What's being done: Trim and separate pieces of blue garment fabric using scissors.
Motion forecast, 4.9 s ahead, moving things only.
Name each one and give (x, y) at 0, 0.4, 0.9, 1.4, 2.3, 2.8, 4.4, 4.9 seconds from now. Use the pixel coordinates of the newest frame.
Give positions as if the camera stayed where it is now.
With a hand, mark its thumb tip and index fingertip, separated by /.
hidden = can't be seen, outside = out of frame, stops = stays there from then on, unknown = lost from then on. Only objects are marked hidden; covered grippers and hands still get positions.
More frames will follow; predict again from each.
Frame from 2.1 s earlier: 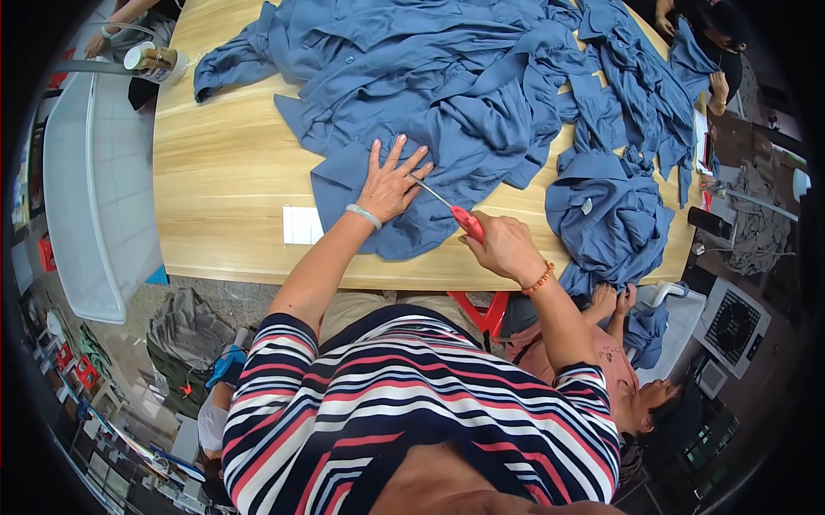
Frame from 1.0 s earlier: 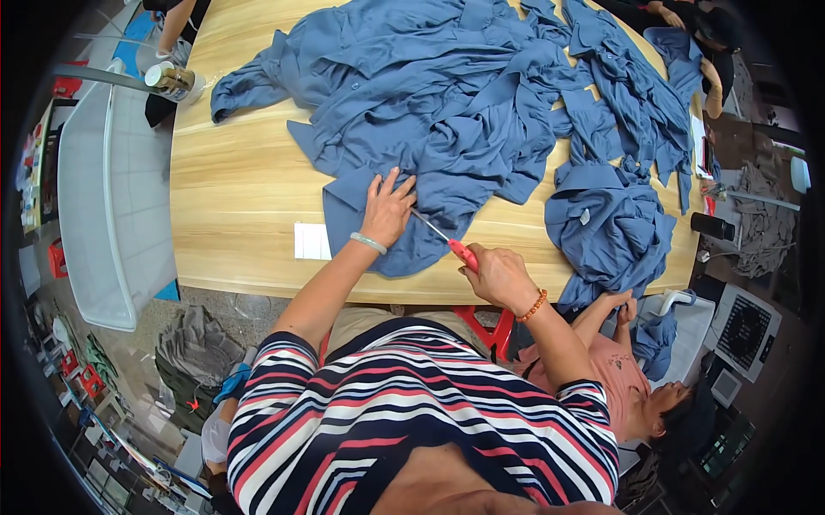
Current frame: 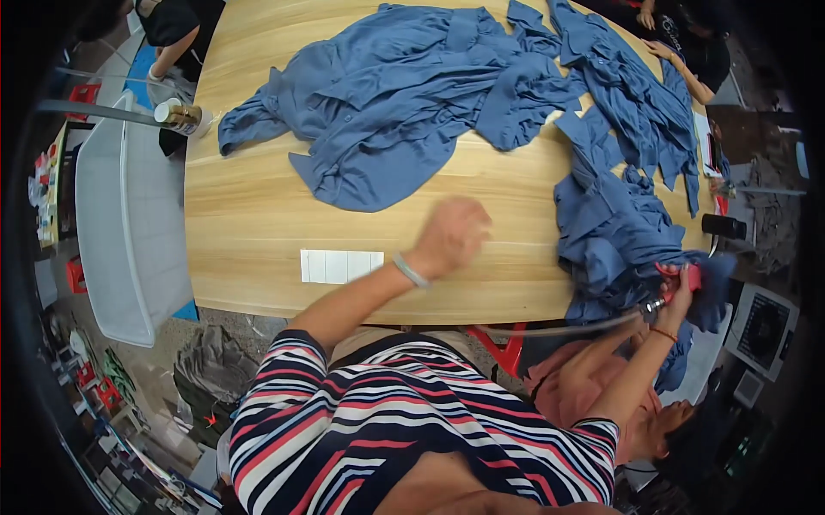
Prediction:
red-handled air gun with metal nozzle: (683, 277) (549, 233) (460, 251) (365, 240) (425, 231) (392, 222) (487, 216) (506, 212)
blue garment: (616, 232) (598, 226) stops
blue garment: (406, 131) (412, 155) (402, 202) (384, 198) (384, 198) (385, 202) (390, 265) (390, 265)
blue garment: (387, 62) (387, 62) (387, 62) (387, 62) (387, 62) (387, 62) (351, 70) (401, 110)
left hand: (486, 238)/(488, 224) (406, 245)/(406, 238) (370, 233)/(357, 207) (387, 235)/(378, 206) (341, 191)/(342, 196) (341, 200)/(344, 202) (304, 116)/(292, 109) (386, 252)/(390, 240)
right hand: (683, 263)/(674, 262) (535, 245)/(538, 225) (460, 266)/(457, 234) (375, 253)/(376, 237) (425, 246)/(425, 225) (397, 236)/(402, 219) (476, 232)/(476, 212) (494, 222)/(494, 201)

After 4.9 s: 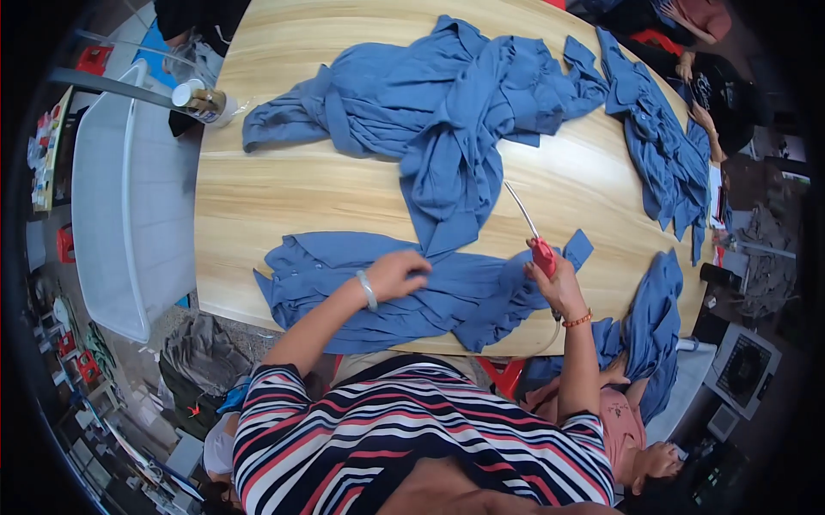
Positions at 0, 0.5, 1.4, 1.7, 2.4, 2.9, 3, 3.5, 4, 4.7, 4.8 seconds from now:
red-handled air gun with metal nozzle: (543, 256) (532, 255) (529, 251) (554, 273) (527, 239) (520, 240) (518, 240) (526, 234) (533, 286) (537, 361) (535, 358)
blue garment: (464, 142) (474, 125) (467, 132) (460, 128) (461, 132) (451, 135) (451, 136) (449, 131) (380, 250) (402, 289) (407, 289)
left hand: (422, 281)/(426, 269) (488, 188)/(464, 160) (479, 183)/(479, 182) (452, 193)/(449, 187) (442, 151)/(444, 150) (456, 178)/(457, 175) (457, 177)/(458, 173) (456, 173)/(454, 167) (372, 313)/(388, 300) (254, 368)/(241, 350) (262, 348)/(253, 328)
right hand: (531, 265)/(532, 244) (524, 263)/(525, 244) (520, 261)/(526, 251) (544, 283)/(548, 270) (519, 250)/(530, 238) (512, 252)/(524, 243) (511, 254)/(522, 245) (517, 245)/(527, 237) (462, 228)/(464, 220) (542, 373)/(547, 350) (539, 371)/(542, 347)

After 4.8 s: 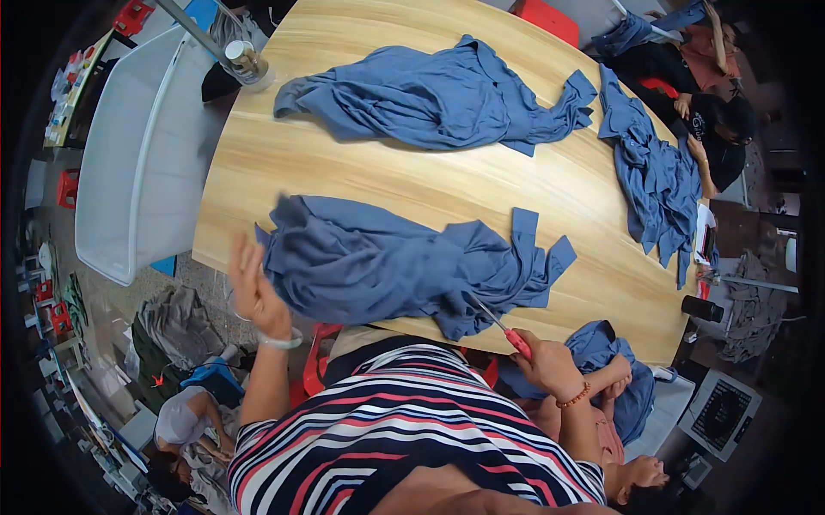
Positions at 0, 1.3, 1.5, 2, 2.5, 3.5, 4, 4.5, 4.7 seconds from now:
red-handled air gun with metal nozzle: (516, 341) (523, 149) (616, 191) (584, 47) (524, 171) (513, 155) (550, 168) (647, 144) (586, 158)
blue garment: (432, 99) (439, 115) (476, 138) (444, 112) (439, 120) (448, 121) (436, 128) (468, 125) (452, 155)
left hand: (253, 274)/(251, 249) (334, 170)/(330, 163) (356, 189)/(352, 180) (319, 103)/(318, 101) (403, 162)/(398, 170) (372, 146)/(374, 119) (341, 121)/(345, 114) (320, 24)/(317, 10) (364, 89)/(359, 84)
right hand: (519, 354)/(523, 331) (513, 161)/(519, 172) (598, 199)/(598, 205) (568, 58)/(570, 64) (508, 178)/(521, 195) (487, 172)/(510, 173) (535, 186)/(539, 176) (624, 155)/(629, 149) (576, 163)/(582, 182)

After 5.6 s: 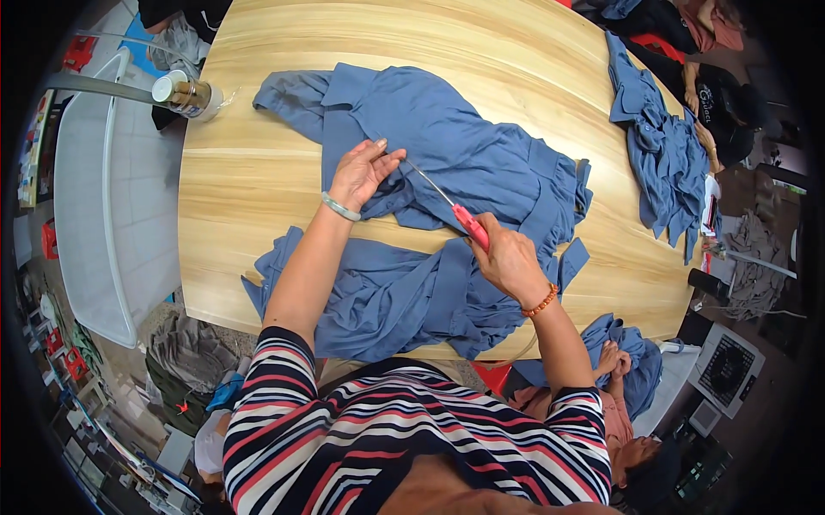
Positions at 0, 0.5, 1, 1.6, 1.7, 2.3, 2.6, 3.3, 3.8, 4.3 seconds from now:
red-handled air gun with metal nozzle: (469, 224) (439, 198) (489, 237) (481, 264) (478, 266) (460, 270) (456, 278) (475, 267) (469, 275) hidden
blue garment: (451, 157) (451, 157) (447, 158) (452, 160) (453, 162) (454, 163) (456, 162) (451, 192) (482, 200) (477, 310)
left hand: (379, 139)/(381, 144) (374, 129)/(379, 133) (398, 206)/(390, 188) (403, 200)/(399, 203) (402, 198)/(397, 206) (389, 192)/(396, 192) (391, 192)/(395, 194) (386, 270)/(377, 199) (375, 212)/(383, 194) (271, 470)/(267, 460)
right hand: (473, 240)/(481, 226) (445, 215)/(458, 202) (486, 250)/(493, 234) (482, 277)/(486, 261) (480, 283)/(485, 266) (466, 288)/(477, 274) (465, 294)/(476, 277) (470, 269)/(478, 266) (470, 289)/(473, 268) (539, 301)/(542, 272)

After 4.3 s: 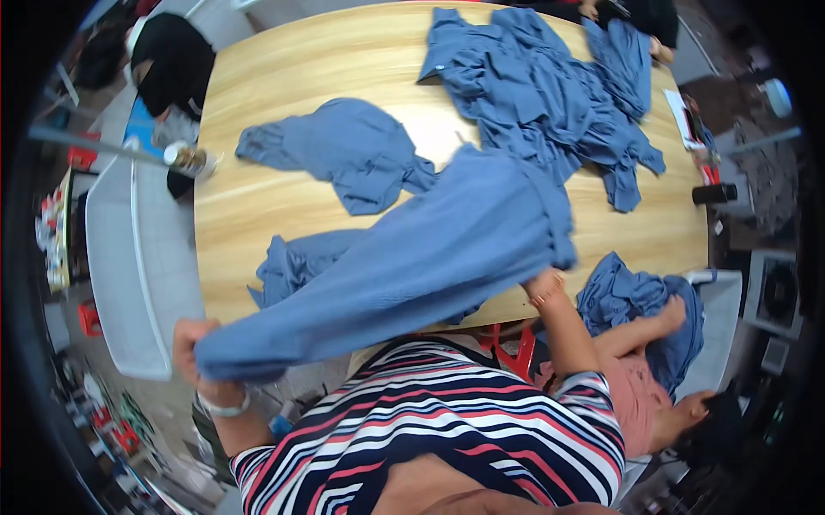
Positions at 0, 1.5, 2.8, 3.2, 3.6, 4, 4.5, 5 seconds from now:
red-handled air gun with metal nozzle: hidden (383, 188) (475, 132) (465, 122) (421, 156) (533, 69) (530, 143) (463, 146)
blue garment: (425, 257) (392, 278) stops
blue garment: (348, 152) (352, 154) (361, 162) (374, 141) (375, 142) (384, 105) (419, 133) (403, 150)
left hand: (210, 340)/(215, 343) (260, 183)/(257, 177) (236, 152)/(238, 160) (316, 154)/(302, 143) (313, 135)/(304, 133) (263, 72)/(263, 66) (361, 148)/(357, 139) (346, 147)/(336, 139)
right hand: (498, 246)/(498, 222) (403, 199)/(401, 188) (470, 162)/(468, 148) (452, 150)/(469, 139) (428, 178)/(438, 166) (517, 100)/(522, 98) (520, 158)/(529, 162) (459, 168)/(475, 161)

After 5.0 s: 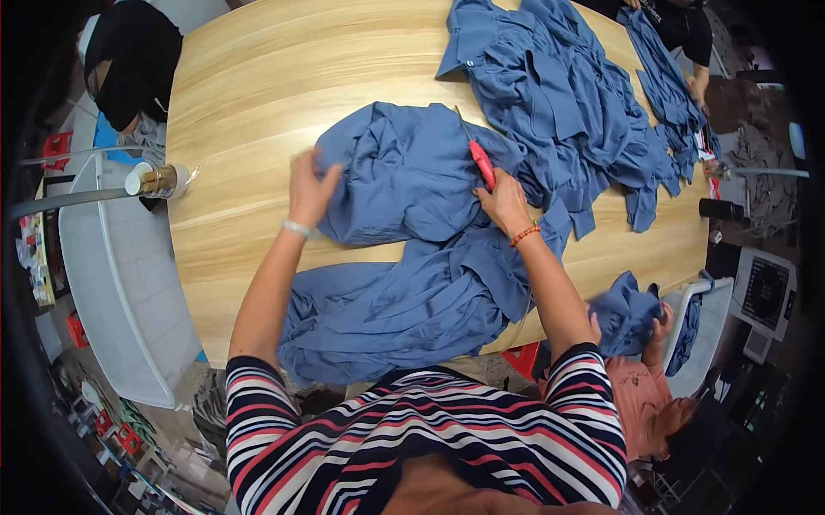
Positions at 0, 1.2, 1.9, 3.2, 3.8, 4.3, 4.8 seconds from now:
red-handled air gun with metal nozzle: (481, 162) (572, 245) (524, 277) (553, 352) (548, 348) (537, 331) (544, 321)
blue garment: (412, 174) (487, 260) (505, 261) (490, 256) (490, 251) (491, 259) (481, 247)
left hand: (340, 169)/(325, 158) (468, 373)/(477, 355) (498, 303)/(499, 296) (480, 298)/(478, 294) (448, 242)/(453, 242) (482, 291)/(481, 283) (460, 271)/(457, 264)
right hand: (476, 190)/(494, 180) (551, 268)/(563, 260) (513, 301)/(517, 287) (550, 363)/(561, 354) (545, 355)/(552, 346) (538, 344)/(549, 334) (542, 336)/(549, 322)

